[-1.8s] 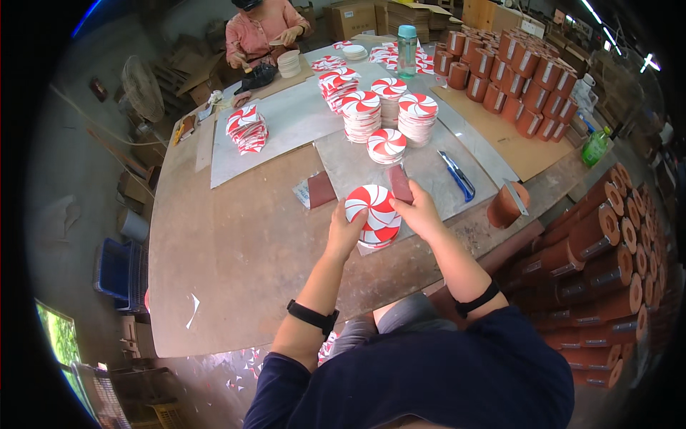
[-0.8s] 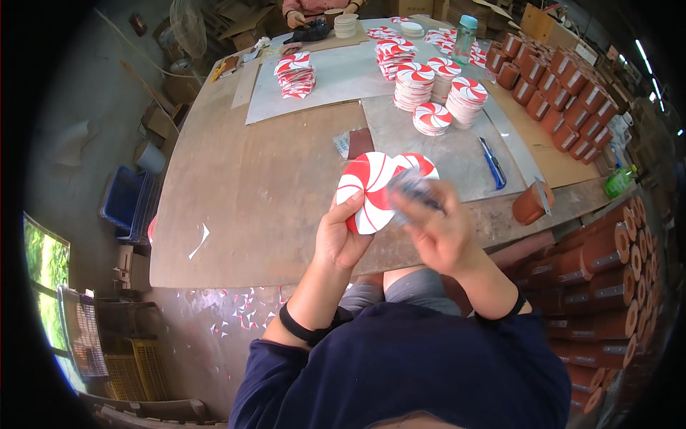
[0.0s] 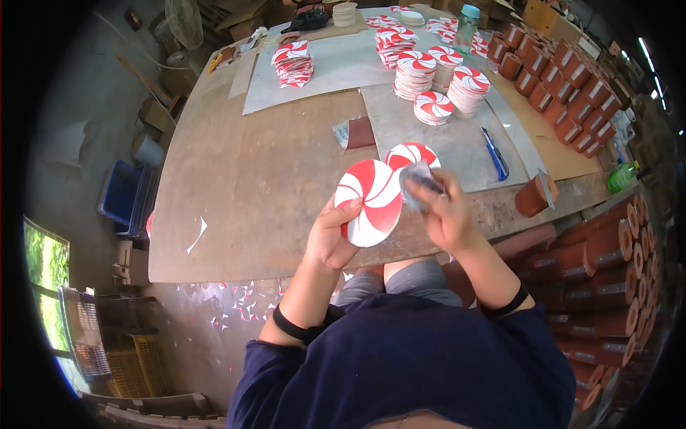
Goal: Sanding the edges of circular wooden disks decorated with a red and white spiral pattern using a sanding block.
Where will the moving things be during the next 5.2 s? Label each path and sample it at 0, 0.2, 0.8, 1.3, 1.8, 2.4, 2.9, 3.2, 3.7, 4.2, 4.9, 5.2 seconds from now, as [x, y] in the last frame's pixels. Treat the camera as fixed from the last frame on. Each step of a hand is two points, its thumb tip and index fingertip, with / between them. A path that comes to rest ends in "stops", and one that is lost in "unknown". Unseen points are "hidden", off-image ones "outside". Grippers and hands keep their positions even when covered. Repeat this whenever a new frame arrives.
red and white spiral disk: [367, 202] [368, 209] [368, 221] [366, 234] [366, 242] [374, 218] [356, 184] [356, 188] [364, 190] [362, 196] [369, 210] [374, 217]
folded brown sandpaper: [419, 184] [414, 213] [413, 207] [410, 226] [415, 201] [423, 178] [432, 164] [424, 172] [412, 194] [420, 199] [430, 186] [442, 167]
left hand: [360, 199]/[367, 179] [360, 200]/[370, 181] [361, 216]/[367, 188] [367, 233]/[370, 203] [367, 240]/[370, 211] [368, 209]/[370, 184] [356, 183]/[358, 168] [354, 186]/[360, 172] [359, 193]/[366, 175] [359, 198]/[366, 180] [367, 216]/[370, 188] [375, 226]/[375, 194]
right hand: [426, 205]/[408, 185] [426, 213]/[406, 196] [421, 219]/[403, 205] [422, 221]/[401, 209] [424, 219]/[402, 207] [406, 211]/[405, 179] [410, 195]/[409, 167] [420, 197]/[409, 175] [425, 198]/[406, 179] [426, 205]/[409, 189] [436, 198]/[422, 177] [433, 202]/[431, 169]

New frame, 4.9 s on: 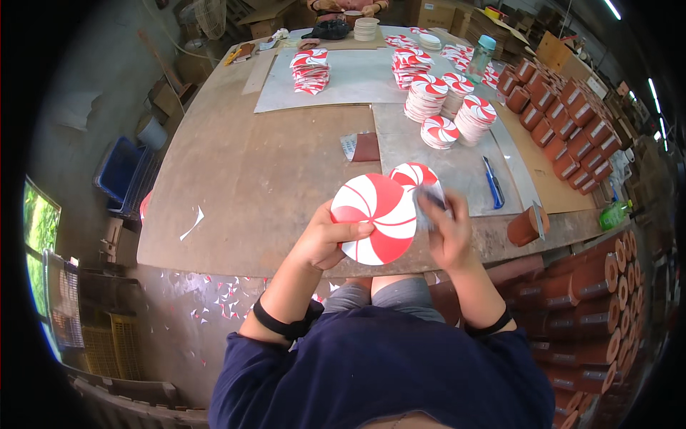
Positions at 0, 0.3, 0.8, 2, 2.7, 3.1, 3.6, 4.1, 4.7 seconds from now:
red and white spiral disk: [373, 219] [376, 227] [374, 199] [359, 190] [354, 189] [348, 193] [382, 196] [374, 202] [368, 199]
folded brown sandpaper: [431, 204] [445, 187] [432, 182] [422, 198] [433, 192] [430, 194] [443, 208] [442, 183] [441, 191]
left hand: [370, 224]/[375, 199] [376, 235]/[379, 206] [367, 209]/[375, 193] [352, 200]/[357, 174] [341, 197]/[354, 191] [341, 201]/[353, 191] [374, 206]/[381, 185] [372, 212]/[374, 186] [368, 210]/[361, 183]
right hand: [436, 216]/[425, 194] [433, 219]/[435, 188] [412, 204]/[426, 180] [411, 216]/[419, 191] [420, 212]/[425, 186] [418, 209]/[427, 183] [437, 222]/[434, 202] [445, 206]/[432, 182] [436, 209]/[428, 189]

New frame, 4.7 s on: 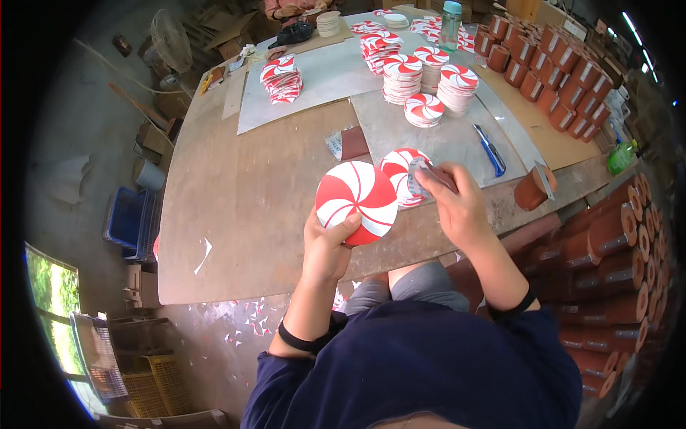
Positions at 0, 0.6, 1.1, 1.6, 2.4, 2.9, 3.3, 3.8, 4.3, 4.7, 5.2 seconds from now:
red and white spiral disk: [356, 203] [363, 205] [363, 208] [363, 219] [367, 231] [375, 188] [363, 185] [365, 197] [369, 207] [364, 214] [367, 217]
folded brown sandpaper: [430, 178] [435, 173] [412, 209] [430, 193] [420, 200] [432, 168] [404, 194] [434, 160] [414, 217] [414, 183] [432, 206]
left hand: [358, 214]/[346, 187] [361, 215]/[357, 187] [361, 221]/[362, 190] [356, 235]/[358, 196] [354, 254]/[364, 206] [367, 204]/[367, 185] [357, 195]/[363, 180] [359, 204]/[365, 183] [365, 218]/[369, 190] [362, 230]/[366, 193] [362, 230]/[367, 196]
right hand: [429, 197]/[414, 180] [437, 197]/[423, 175] [426, 211]/[404, 199] [435, 205]/[416, 188] [429, 211]/[410, 200] [405, 189]/[409, 166] [415, 199]/[398, 179] [433, 186]/[419, 164] [424, 208]/[403, 194] [426, 208]/[407, 190] [433, 212]/[412, 193]

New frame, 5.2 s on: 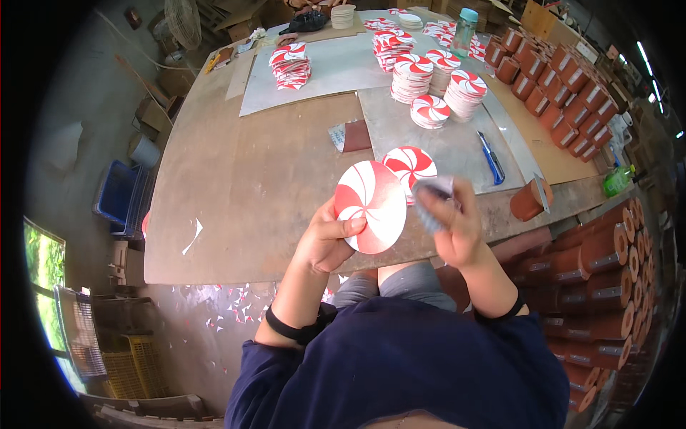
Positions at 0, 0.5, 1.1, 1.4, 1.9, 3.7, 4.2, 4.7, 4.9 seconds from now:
red and white spiral disk: [369, 207] [368, 216] [376, 223] [382, 219] [372, 192] [384, 205] [340, 187] [366, 184] [371, 186]
folded brown sandpaper: [435, 202] [420, 186] [463, 170] [442, 187] [458, 162] [439, 177] [425, 174] [420, 192] [432, 190]
left hand: [363, 219]/[370, 187] [359, 233]/[371, 194] [368, 239]/[369, 199] [377, 232]/[370, 197] [366, 196]/[368, 177] [369, 216]/[362, 179] [338, 197]/[341, 183] [364, 190]/[367, 176] [368, 191]/[371, 177]
right hand: [434, 208]/[418, 186] [430, 200]/[410, 181] [450, 191]/[446, 172] [428, 209]/[434, 173] [441, 190]/[436, 165] [412, 206]/[425, 163] [414, 191]/[422, 163] [423, 210]/[414, 187] [429, 209]/[421, 187]

